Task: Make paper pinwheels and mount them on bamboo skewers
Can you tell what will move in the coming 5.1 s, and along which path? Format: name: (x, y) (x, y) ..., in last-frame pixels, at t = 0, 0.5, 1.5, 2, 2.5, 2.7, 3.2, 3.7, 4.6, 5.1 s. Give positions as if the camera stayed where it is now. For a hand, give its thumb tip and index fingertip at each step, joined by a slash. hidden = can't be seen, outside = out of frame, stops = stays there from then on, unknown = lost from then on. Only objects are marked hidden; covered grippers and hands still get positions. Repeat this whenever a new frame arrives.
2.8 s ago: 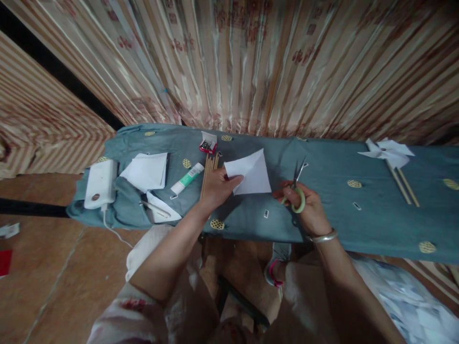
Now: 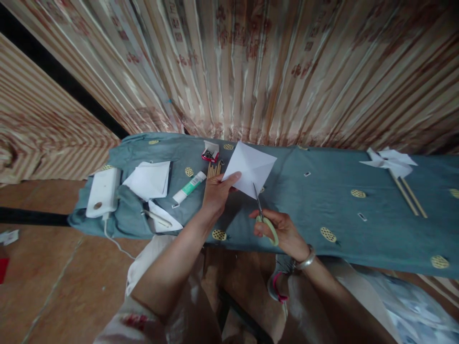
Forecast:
white paper square: (250, 169) (252, 171) (255, 175) (255, 175) (245, 166) (246, 173) (266, 196) (256, 186) (241, 170) (249, 174)
green-handled scissors: (262, 215) (262, 213) (263, 211) (263, 211) (263, 218) (289, 203) (297, 192) (285, 191) (266, 214) (265, 218)
left hand: (242, 173)/(240, 174) (244, 175)/(241, 177) (248, 178)/(245, 182) (248, 177)/(244, 181) (240, 172)/(236, 173) (241, 176)/(237, 176) (258, 191)/(257, 195) (265, 196)/(258, 186) (244, 176)/(239, 176) (250, 180)/(246, 183)
right hand: (252, 225)/(250, 221) (252, 224)/(251, 219) (251, 222)/(252, 217) (251, 221)/(253, 217) (254, 228)/(254, 226) (277, 212)/(274, 207) (278, 200)/(283, 194) (267, 194)/(273, 191) (260, 223)/(254, 217) (257, 231)/(253, 227)

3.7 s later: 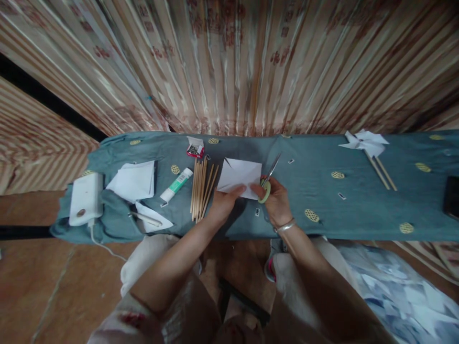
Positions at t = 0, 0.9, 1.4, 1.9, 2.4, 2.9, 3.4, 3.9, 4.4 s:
white paper square: (240, 178) (224, 163) (232, 167) (232, 166) (232, 166) (232, 167) (231, 166) (231, 166) (232, 170)
green-handled scissors: (268, 180) (251, 203) stops
left hand: (248, 186)/(243, 178) (227, 169)/(223, 170) (233, 173)/(230, 176) (233, 173)/(229, 175) (234, 173)/(230, 177) (234, 173)/(230, 176) (234, 173)/(230, 176) (232, 175)/(229, 175) (236, 178)/(231, 179)
right hand: (250, 184)/(258, 181) (245, 212)/(241, 208) (243, 220)/(241, 217) (244, 219)/(242, 217) stops

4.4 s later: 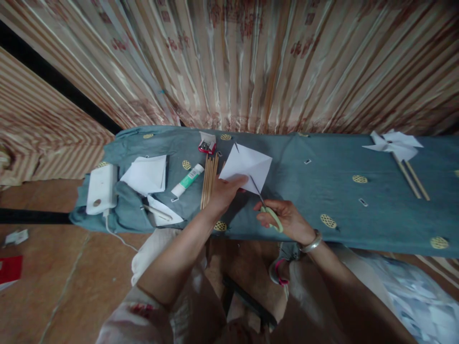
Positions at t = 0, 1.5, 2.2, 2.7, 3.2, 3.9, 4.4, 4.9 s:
white paper square: (247, 167) (248, 168) (244, 165) (267, 198) (269, 186) (285, 162) (257, 165) (241, 150)
green-handled scissors: (263, 204) (265, 205) (287, 197) (296, 182) (302, 172) (323, 159) (290, 166) (268, 200)
left hand: (250, 176)/(245, 177) (252, 179)/(247, 180) (246, 175)/(241, 173) (262, 203)/(258, 195) (267, 195)/(265, 192) (264, 188)/(260, 188) (256, 170)/(252, 169) (239, 156)/(235, 154)
right hand: (254, 218)/(255, 214) (254, 217)/(257, 214) (278, 205)/(276, 204) (277, 194)/(278, 182) (278, 181)/(286, 173) (297, 160)/(305, 159) (271, 166)/(273, 167) (262, 207)/(254, 204)

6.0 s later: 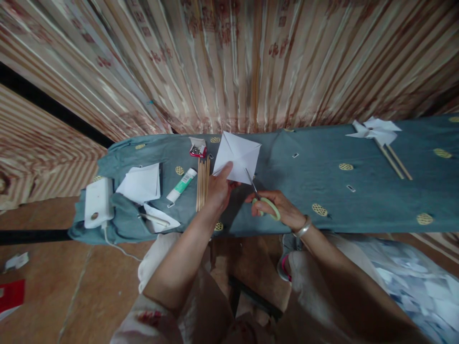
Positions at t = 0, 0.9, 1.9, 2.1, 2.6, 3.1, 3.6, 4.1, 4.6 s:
white paper square: (237, 158) (238, 159) (239, 160) (239, 160) (240, 160) (237, 161) (255, 180) (254, 192) (254, 192)
green-handled scissors: (258, 196) (255, 196) (255, 193) (256, 193) (256, 194) (260, 202) (304, 181) stops
left hand: (232, 163)/(233, 164) (233, 164)/(232, 165) (236, 164)/(236, 166) (237, 164)/(236, 166) (236, 165)/(236, 167) (234, 166)/(233, 165) (249, 183)/(251, 185) (261, 206)/(266, 213) (262, 211)/(267, 196)
right hand: (251, 205)/(246, 205) (249, 209)/(249, 207) (247, 208)/(249, 206) (247, 207)/(250, 206) (247, 206)/(251, 207) (252, 215)/(255, 210) (302, 191)/(312, 181) (305, 191)/(312, 179) (301, 185)/(305, 178)

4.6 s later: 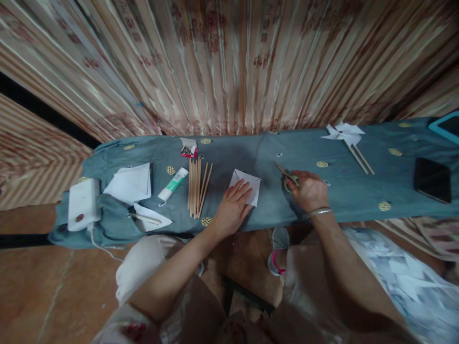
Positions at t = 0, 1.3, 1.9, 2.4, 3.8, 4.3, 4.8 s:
green and white glue stick: (173, 184) (173, 184) (175, 179) (250, 190) (270, 167) (260, 174) (256, 175)
white glue stick cap: (164, 195) (164, 195) (165, 192) (235, 204) (178, 183) stops
left hand: (251, 205)/(255, 192) (221, 192)/(219, 175) (175, 186)/(174, 183) (245, 196)/(250, 204) (251, 210)/(251, 193) (254, 215)/(253, 194) (253, 215)/(252, 194)
right hand: (284, 181)/(288, 175) (265, 172)/(263, 165) (263, 170)/(261, 165) (244, 192)/(237, 192) (259, 171)/(262, 178) (247, 183)/(254, 183) (244, 184)/(253, 183)

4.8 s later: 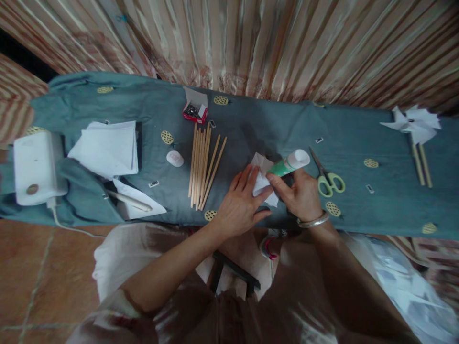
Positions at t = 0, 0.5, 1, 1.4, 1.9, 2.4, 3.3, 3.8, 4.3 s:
green and white glue stick: (288, 165) (285, 164) (281, 167) (281, 172) (287, 173) (288, 168) (282, 168) (286, 172) (287, 167)
right hand: (268, 175)/(276, 175) (267, 174)/(276, 176) (263, 176)/(272, 178) (264, 181)/(271, 179) (268, 185)/(275, 181) (270, 179)/(277, 175) (265, 179)/(272, 178) (268, 183)/(275, 182) (269, 177)/(276, 176)

